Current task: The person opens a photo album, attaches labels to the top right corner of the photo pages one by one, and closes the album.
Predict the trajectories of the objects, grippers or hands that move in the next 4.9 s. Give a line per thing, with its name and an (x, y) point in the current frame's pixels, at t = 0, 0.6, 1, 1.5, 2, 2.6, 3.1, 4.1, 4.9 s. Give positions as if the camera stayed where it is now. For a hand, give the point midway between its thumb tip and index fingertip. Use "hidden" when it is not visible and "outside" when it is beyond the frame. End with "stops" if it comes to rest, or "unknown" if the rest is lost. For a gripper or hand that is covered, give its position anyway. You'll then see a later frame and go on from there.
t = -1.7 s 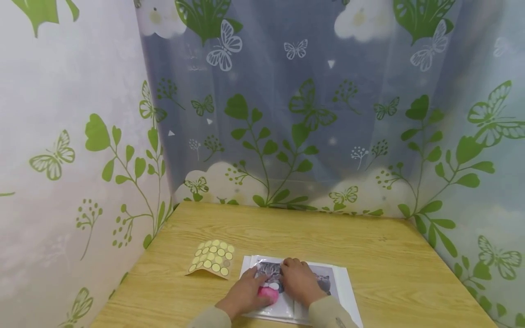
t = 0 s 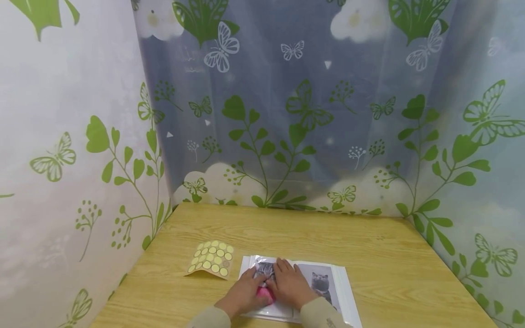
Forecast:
left hand: (270, 282) (270, 280) (270, 281) (270, 281) (269, 280) (269, 281) (270, 281) (261, 279) (224, 252)

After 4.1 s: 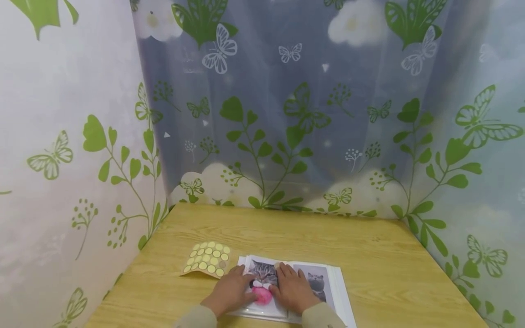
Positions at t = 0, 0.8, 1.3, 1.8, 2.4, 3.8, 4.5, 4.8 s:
sheet of round yellow stickers: (208, 259) (211, 256) (210, 257) (208, 261) (208, 252) (270, 251) (277, 257) (279, 257)
left hand: (257, 280) (221, 252) (214, 257) (212, 260) (205, 250) (263, 247) (274, 251) (272, 252)
right hand: (273, 270) (272, 270) (271, 268) (272, 267) (278, 266) (281, 252) (282, 249) (285, 245)

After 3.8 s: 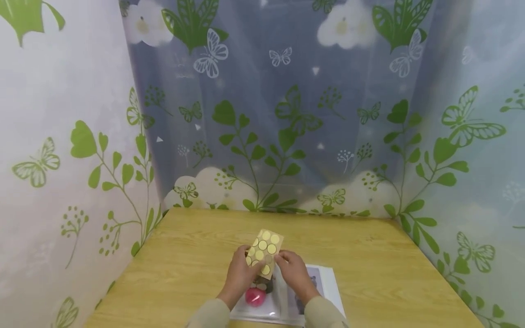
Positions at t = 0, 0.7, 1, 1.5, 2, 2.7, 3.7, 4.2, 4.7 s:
sheet of round yellow stickers: (264, 253) (272, 259) stops
left hand: (258, 250) (269, 253) (267, 254) (267, 257) (264, 258) (264, 256) (266, 260) stops

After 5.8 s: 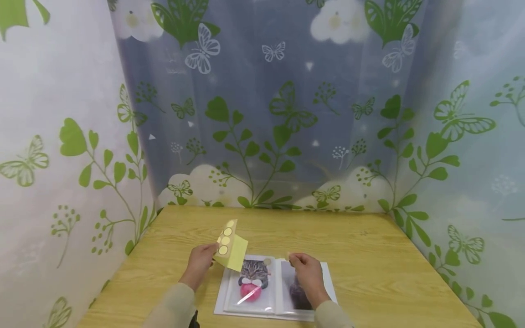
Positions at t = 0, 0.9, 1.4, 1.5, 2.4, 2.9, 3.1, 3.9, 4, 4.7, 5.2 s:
sheet of round yellow stickers: (231, 246) (193, 247) (191, 252) (189, 252) (193, 256) stops
round yellow sticker: (288, 256) (296, 260) (300, 261) (300, 261) (309, 259) (317, 260) (315, 259) (309, 264) (308, 264) hidden hidden
left hand: (220, 242) (194, 250) (216, 247) (221, 247) (258, 271) (259, 281) stops
right hand: (289, 251) (296, 254) (300, 254) (301, 254) (310, 253) (318, 253) (317, 253) (308, 258) (306, 260) (301, 267) (300, 270)

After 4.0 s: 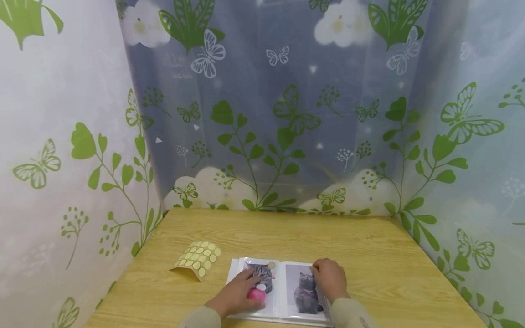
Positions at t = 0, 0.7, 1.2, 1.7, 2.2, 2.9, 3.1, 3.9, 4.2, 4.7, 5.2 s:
right hand: (311, 263) (306, 271) (305, 273) (305, 272) (303, 269) (301, 269) (302, 269) (306, 271) stops

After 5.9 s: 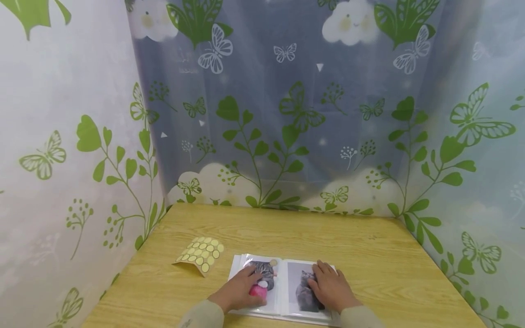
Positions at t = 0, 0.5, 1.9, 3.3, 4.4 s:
white photo album with cat pictures: (282, 289) (282, 289) (273, 285) stops
left hand: (265, 282) (265, 282) (236, 267) (227, 272) (230, 273)
right hand: (308, 267) (308, 266) (318, 267) (307, 276) unknown

